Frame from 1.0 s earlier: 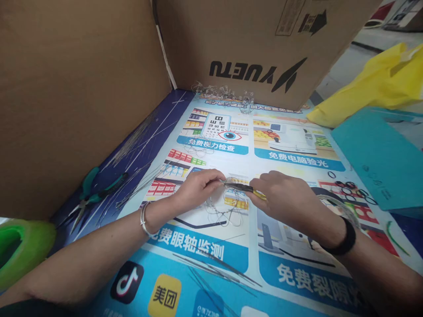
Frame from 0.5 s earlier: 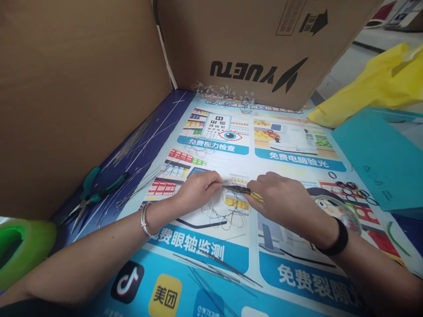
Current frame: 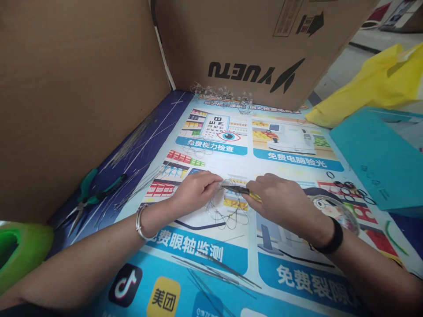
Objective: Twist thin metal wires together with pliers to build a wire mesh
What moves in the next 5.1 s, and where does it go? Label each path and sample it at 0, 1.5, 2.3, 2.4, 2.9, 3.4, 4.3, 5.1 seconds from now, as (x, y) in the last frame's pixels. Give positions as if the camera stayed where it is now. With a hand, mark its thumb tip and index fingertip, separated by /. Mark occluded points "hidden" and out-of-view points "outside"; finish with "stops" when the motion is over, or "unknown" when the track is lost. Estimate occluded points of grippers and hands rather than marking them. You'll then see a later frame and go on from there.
left hand: (216, 183)/(222, 181) (218, 184)/(223, 183) (221, 187)/(222, 187) (221, 188)/(222, 187) (223, 187)/(224, 187) (223, 189)/(223, 189) (221, 182)/(220, 188) (220, 183)/(218, 188)

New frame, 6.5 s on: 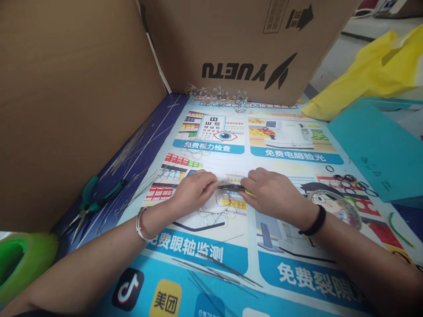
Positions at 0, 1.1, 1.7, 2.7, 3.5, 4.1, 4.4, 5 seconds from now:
right hand: (243, 190)/(248, 189) (243, 194)/(247, 198) (243, 193)/(246, 194) (244, 189)/(249, 188) (243, 190)/(246, 191) stops

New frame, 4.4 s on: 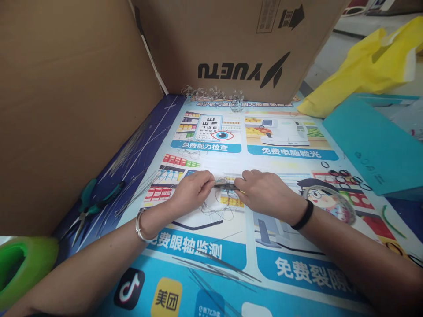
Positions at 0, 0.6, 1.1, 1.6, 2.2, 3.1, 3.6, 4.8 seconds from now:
yellow-handled pliers: (234, 188) (235, 185) (240, 172) stops
twisted wire mesh: (217, 199) (216, 198) (212, 191) (217, 192) (221, 191) (219, 189) (215, 190) (215, 188)
left hand: (211, 183)/(213, 187) (210, 181)/(211, 185) (204, 174)/(206, 172) (203, 194)/(207, 197) (208, 195)/(220, 186) (210, 194)/(216, 187) (210, 193)/(214, 188) (204, 192)/(211, 178)
right hand: (240, 189)/(243, 189) (238, 190)/(242, 188) (240, 180)/(241, 169) (227, 192)/(231, 193) (226, 195)/(229, 189) (228, 187)/(226, 191) (225, 196)/(213, 188) (233, 192)/(227, 190)

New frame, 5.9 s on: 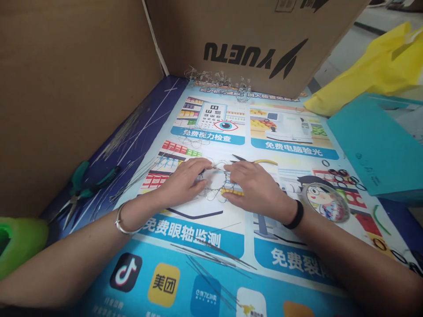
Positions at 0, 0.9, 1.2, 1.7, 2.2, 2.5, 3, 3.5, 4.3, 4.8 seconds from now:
twisted wire mesh: (216, 180) (214, 180) (215, 181) (214, 180) (214, 181) (214, 180) (215, 180) (215, 179) (216, 178) (225, 158)
left hand: (206, 181)/(215, 169) (204, 177)/(215, 168) (206, 182)/(215, 168) (210, 197)/(217, 169) (208, 199)/(202, 181) (208, 200)/(201, 184) (208, 199)/(199, 187) (207, 195)/(204, 180) (213, 193)/(216, 167) (224, 166)/(225, 148)
right hand: (226, 193)/(227, 182) (225, 193)/(224, 175) (225, 193)/(224, 175) (225, 192)/(224, 175) (226, 191)/(224, 174) (225, 192)/(224, 175) (225, 192)/(224, 177) (225, 192)/(225, 179) (224, 189)/(218, 167) (240, 172)/(233, 156)

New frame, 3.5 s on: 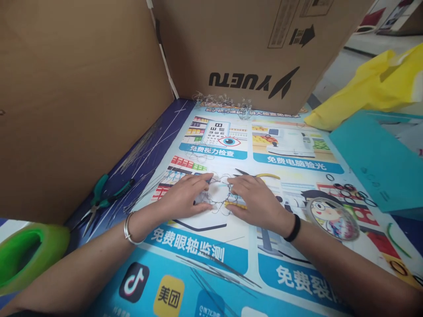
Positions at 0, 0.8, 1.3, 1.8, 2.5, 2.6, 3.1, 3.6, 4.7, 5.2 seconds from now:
twisted wire mesh: (219, 192) (220, 191) (228, 173) (223, 173) stops
few long thin silver wires: hidden hidden hidden hidden hidden hidden (111, 218) (111, 218) (128, 203) (109, 183)
left hand: (211, 208)/(208, 193) (217, 206)/(220, 181) (227, 180)/(228, 162) (208, 172)/(210, 163) (146, 177)/(154, 170) (143, 176)/(150, 170) (130, 174)/(136, 169) (151, 192)/(148, 180) (141, 201)/(145, 195) (115, 192)/(126, 186)
right hand: (229, 205)/(229, 192) (227, 203)/(221, 181) (241, 186)/(234, 171) (251, 178)/(243, 173) (253, 177)/(248, 164) (246, 179)/(234, 168) (235, 174)/(235, 174) (234, 176)/(227, 168) (233, 180)/(226, 174) (232, 181)/(226, 174)

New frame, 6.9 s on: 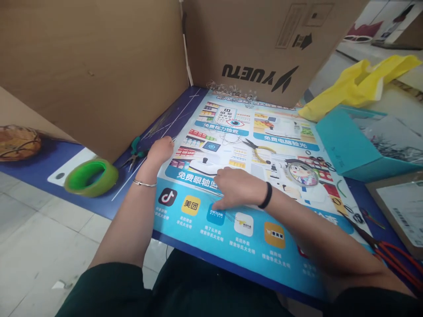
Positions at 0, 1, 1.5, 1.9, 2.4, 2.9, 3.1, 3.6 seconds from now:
bundle of short dark wires: (215, 190) (216, 188) (215, 181) (216, 176) (233, 163) (234, 161) (230, 162) (221, 171)
few long thin silver wires: (177, 137) (174, 147) stops
teal-handled pliers: (136, 153) (136, 153) (140, 149) (141, 139) (140, 133) (148, 142) stops
left hand: (171, 145)/(173, 147) (160, 143)/(160, 141) (147, 153)/(151, 152) (149, 143)/(151, 142) (163, 137)/(165, 136) (227, 161)/(234, 160) (233, 168)/(234, 165) (222, 158)/(224, 159)
right hand: (213, 207)/(220, 188) (225, 189)/(222, 190) (227, 182)/(223, 184) (225, 178)/(221, 179) (228, 159)/(227, 174) (221, 163)/(224, 176) (219, 168)/(226, 180) (226, 177)/(217, 160)

